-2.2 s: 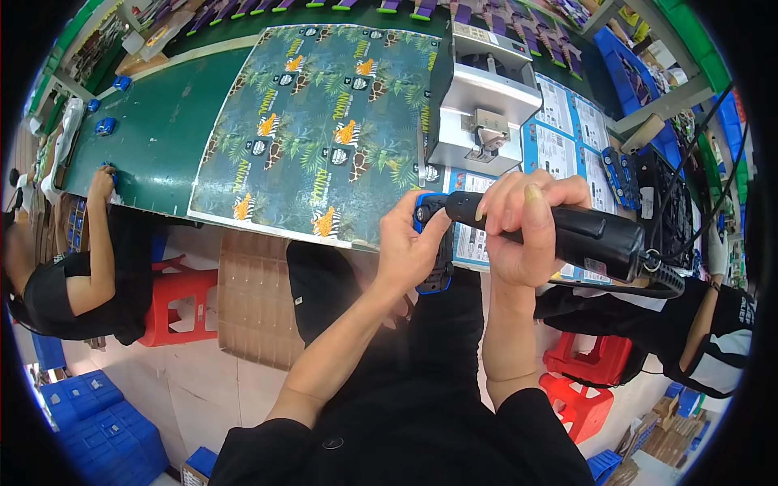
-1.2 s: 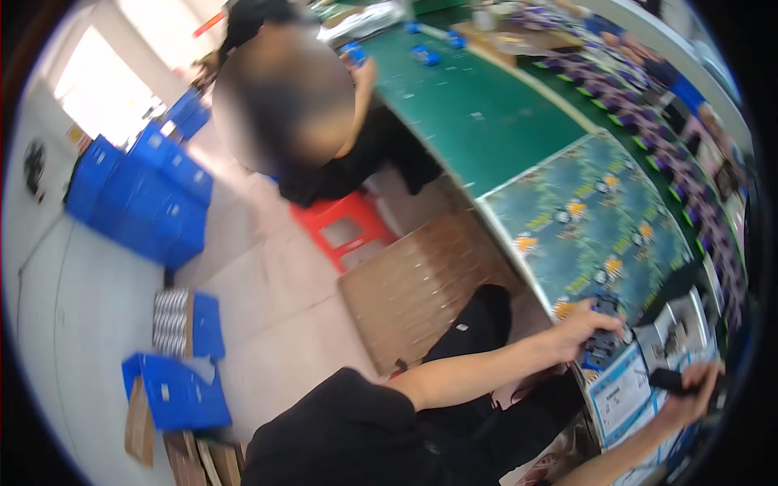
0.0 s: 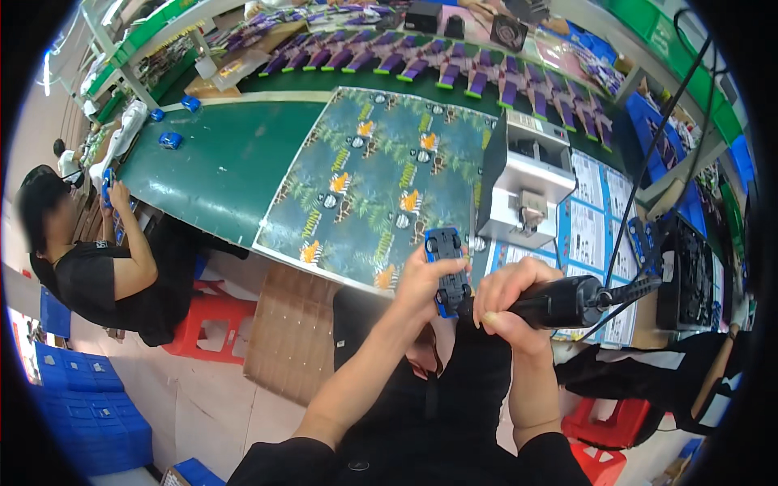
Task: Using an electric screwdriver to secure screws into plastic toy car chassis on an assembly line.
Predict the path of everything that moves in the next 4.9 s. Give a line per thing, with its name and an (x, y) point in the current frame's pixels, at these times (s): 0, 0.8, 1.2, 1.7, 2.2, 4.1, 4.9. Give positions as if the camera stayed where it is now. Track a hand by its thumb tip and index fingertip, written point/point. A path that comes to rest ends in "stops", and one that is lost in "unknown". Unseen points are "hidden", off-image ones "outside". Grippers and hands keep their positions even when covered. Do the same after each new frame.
black electric screwdriver: (541, 304) (605, 302) (584, 284) (585, 288) (576, 285) (615, 210) (573, 255)
blue toy car: (447, 272) (446, 254) (442, 247) (368, 215) (181, 127) stops
blue toy car: hidden hidden hidden hidden hidden (419, 269) (448, 279)
left hand: (464, 261)/(457, 242) (389, 194)/(448, 206) (375, 185)/(454, 196) (406, 261)/(420, 203) (273, 224)/(255, 208) (411, 233)/(424, 235) (463, 254)/(459, 245)
right hand: (483, 316)/(508, 303) (600, 305)/(606, 285) (561, 266)/(572, 265) (573, 270)/(582, 268) (562, 263)/(568, 266) (586, 176)/(593, 186) (569, 223)/(575, 212)

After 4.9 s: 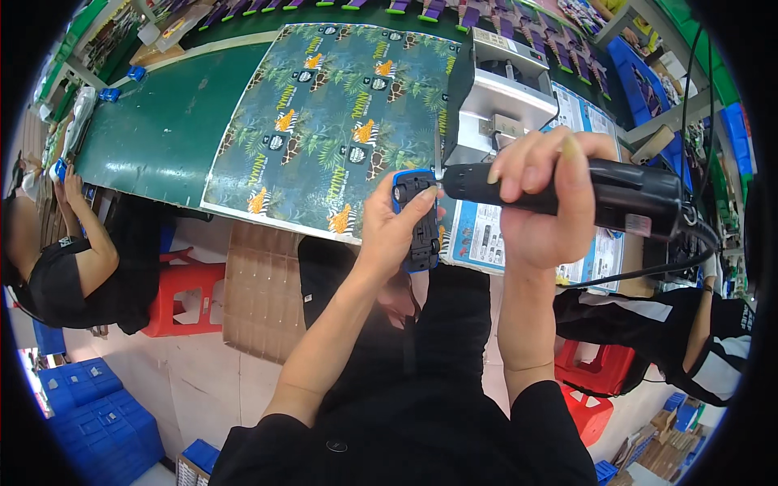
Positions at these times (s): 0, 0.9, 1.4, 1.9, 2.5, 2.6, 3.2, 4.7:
black electric screwdriver: (571, 193) (543, 197) (554, 212) (603, 125) (573, 207) (567, 206) (534, 198) (567, 220)
blue toy car: (417, 221) (418, 208) (435, 225) (415, 193) (406, 193) (406, 194) (407, 194) (152, 113)
left hand: (432, 192)/(428, 182) (444, 201)/(438, 190) (445, 203)/(439, 191) (407, 184)/(397, 157) (417, 186)/(397, 155) (416, 185)/(396, 154) (417, 184)/(409, 161) (243, 189)/(216, 144)
right hand: (566, 153)/(572, 140) (490, 177)/(518, 168) (522, 184)/(529, 180) (564, 83)/(570, 88) (574, 171)/(562, 175) (564, 173)/(551, 178) (466, 202)/(488, 188) (560, 194)/(563, 196)

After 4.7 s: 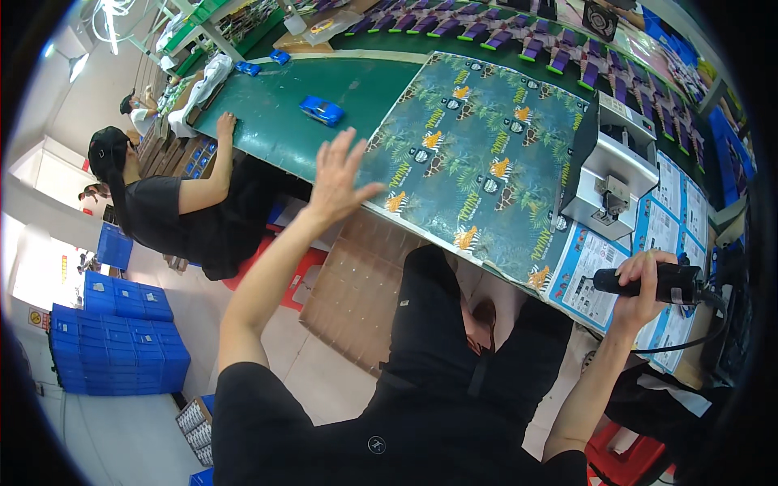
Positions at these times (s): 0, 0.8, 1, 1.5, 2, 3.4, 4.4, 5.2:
black electric screwdriver: (648, 282) (693, 403) (696, 394) (710, 252) (669, 176) (651, 285) (665, 261) (638, 253)
blue toy car: hidden (698, 297) (704, 306) (559, 261) (559, 265) (567, 281) (545, 238) (547, 239)
left hand: (381, 189)/(367, 143) (682, 279)/(666, 258) (677, 292)/(676, 270) (522, 210)/(542, 217) (553, 240)/(557, 238) (566, 257)/(566, 246) (546, 238)/(545, 214) (547, 236)/(549, 218)
right hand: (647, 257)/(649, 260) (687, 380)/(692, 378) (689, 373)/(693, 370) (707, 214)/(709, 215) (643, 145)/(649, 161) (626, 250)/(634, 257) (669, 233)/(659, 245) (593, 248)/(604, 244)

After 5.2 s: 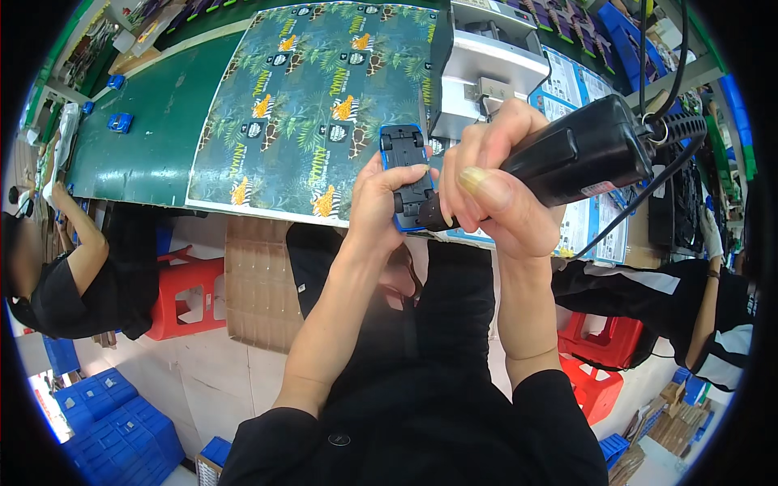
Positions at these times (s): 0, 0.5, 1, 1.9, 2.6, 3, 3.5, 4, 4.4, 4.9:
black electric screwdriver: (547, 166) (545, 173) (567, 201) (581, 210) (643, 309) (657, 291) (621, 118) (581, 65) (630, 214) (614, 224)
blue toy car: (408, 177) (411, 177) (409, 173) (112, 121) stops
blue toy car: hidden hidden hidden hidden (616, 190) (529, 174) (440, 216) (457, 219) stops
left hand: (420, 167)/(418, 145) (425, 166)/(423, 144) (364, 124)/(419, 127) (359, 229)/(350, 173) (613, 193)/(592, 172) (527, 159)/(516, 138) (441, 166)/(455, 180) (476, 196)/(473, 187) (477, 190)/(470, 185) (480, 192)/(475, 189)
right hand: (472, 177)/(490, 164) (432, 219)/(472, 178) (519, 249)/(514, 183) (572, 191)/(576, 186) (607, 321)/(614, 291) (650, 303)/(648, 278) (603, 70)/(603, 70) (521, 32)/(542, 42) (665, 197)/(647, 181) (608, 205)/(614, 192)

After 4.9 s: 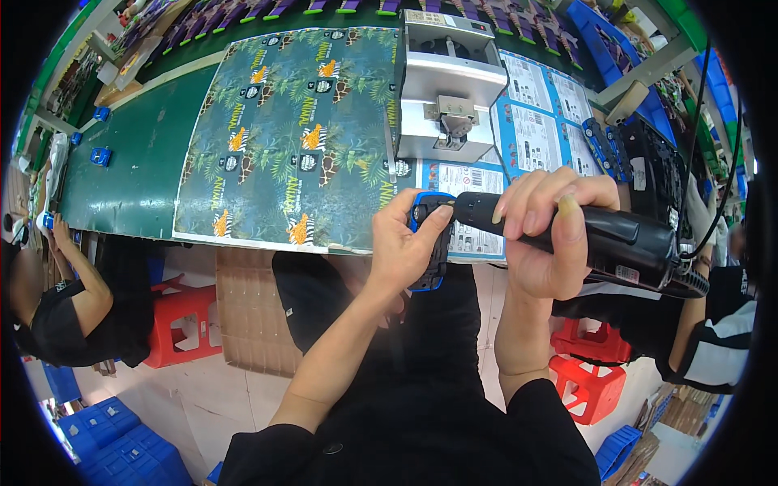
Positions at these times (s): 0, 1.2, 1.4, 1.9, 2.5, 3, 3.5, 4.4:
black electric screwdriver: (571, 231) (572, 104) (546, 92) (549, 161) (497, 202) (486, 213) (561, 220) (534, 208)
blue toy car: (429, 241) (348, 194) (357, 199) (367, 198) (361, 202) (363, 200) (359, 190) (111, 149)
left hand: (447, 208)/(443, 205) (355, 175)/(360, 162) (376, 194)/(369, 167) (390, 191)/(374, 161) (391, 192)/(377, 163) (396, 192)/(383, 163) (337, 145)/(381, 155) (257, 233)/(220, 170)
right hand: (561, 214)/(571, 198) (549, 53)/(559, 59) (497, 46)/(507, 62) (540, 122)/(533, 128) (427, 211)/(449, 198) (425, 234)/(447, 208) (540, 221)/(544, 198) (498, 194)/(519, 185)

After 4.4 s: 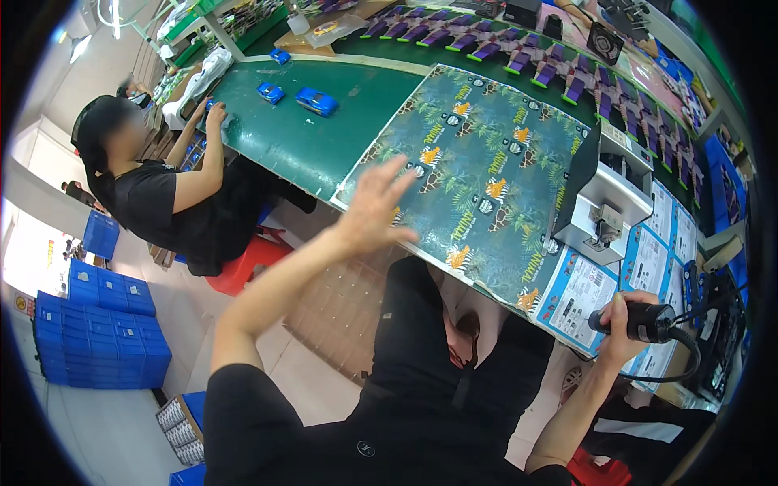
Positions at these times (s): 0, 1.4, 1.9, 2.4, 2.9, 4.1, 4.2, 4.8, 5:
black electric screwdriver: (632, 320) (657, 397) (640, 342) (689, 304) (662, 207) (643, 298) (644, 300) (679, 234) (666, 211)
blue toy car: hidden (647, 293) (542, 327) (531, 309) (532, 308) (536, 314) (537, 314) (527, 264) (525, 260)
left hand: (416, 240)/(414, 173) (661, 292)/(658, 279) (563, 310)/(566, 305) (551, 289)/(553, 282) (553, 287)/(554, 280) (558, 295)/(560, 284) (558, 295)/(560, 284) (540, 261)/(537, 238) (539, 259)/(535, 234)
right hand: (614, 299)/(630, 298) (629, 388)/(644, 377) (640, 321)/(643, 320) (700, 271)/(699, 272) (642, 182)/(643, 199) (605, 271)/(625, 268) (607, 273)/(626, 268) (664, 192)/(663, 205) (644, 177)/(642, 200)

